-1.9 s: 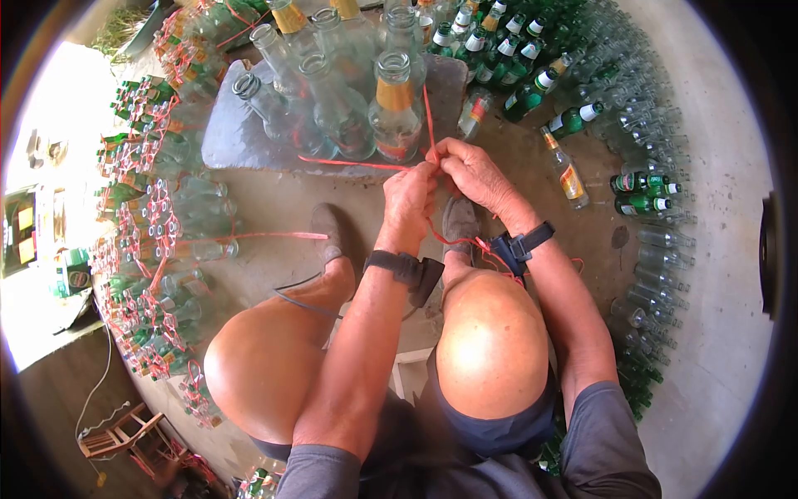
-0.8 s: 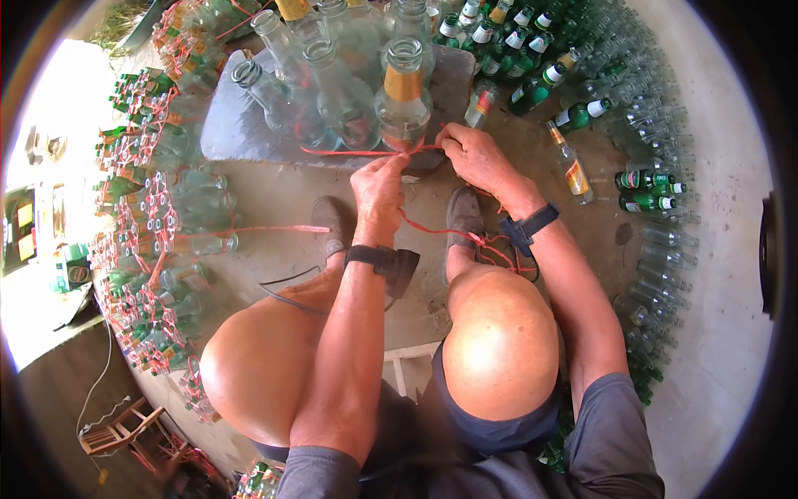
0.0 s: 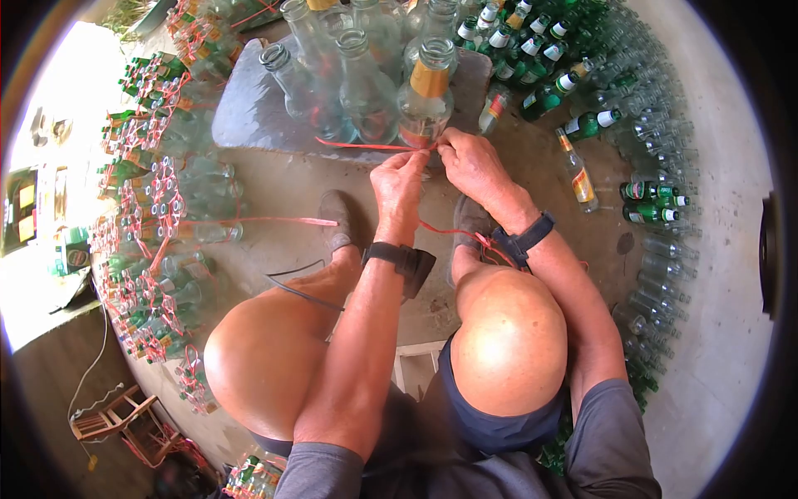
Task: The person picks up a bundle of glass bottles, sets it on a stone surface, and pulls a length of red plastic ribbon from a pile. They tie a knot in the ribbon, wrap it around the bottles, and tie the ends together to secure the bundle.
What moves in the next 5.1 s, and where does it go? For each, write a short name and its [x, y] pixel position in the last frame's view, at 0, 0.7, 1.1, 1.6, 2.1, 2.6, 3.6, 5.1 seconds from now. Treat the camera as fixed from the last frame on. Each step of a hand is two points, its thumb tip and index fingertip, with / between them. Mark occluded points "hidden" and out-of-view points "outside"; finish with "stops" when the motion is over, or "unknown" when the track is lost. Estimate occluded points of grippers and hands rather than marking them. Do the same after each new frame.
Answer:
left hand: [423, 152]/[421, 159] [417, 151]/[419, 155] [420, 151]/[419, 155] [418, 152]/[421, 157] [416, 151]/[417, 152] [414, 153]/[414, 154] [430, 167]/[439, 180] [427, 166]/[428, 157]
right hand: [443, 148]/[446, 145] [448, 137]/[452, 142] [451, 146]/[445, 142] [440, 142]/[440, 142] [444, 141]/[443, 144] [444, 141]/[443, 146] [432, 155]/[431, 163] [435, 159]/[434, 166]

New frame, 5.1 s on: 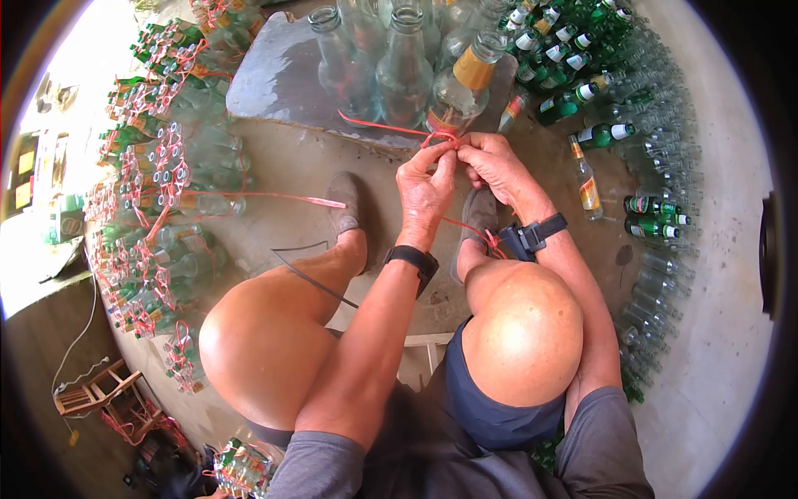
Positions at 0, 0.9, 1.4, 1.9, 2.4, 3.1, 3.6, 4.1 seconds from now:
left hand: [451, 155]/[452, 147] [451, 148]/[451, 143] [447, 147]/[449, 150] [449, 146]/[449, 148] [452, 147]/[452, 154] [434, 147]/[436, 155] stops
right hand: [458, 149]/[456, 156] [458, 151]/[453, 156] [460, 148]/[456, 154] [465, 147]/[460, 149] [463, 146]/[457, 148] [471, 134]/[464, 141] [473, 130]/[466, 139] [467, 134]/[466, 142]

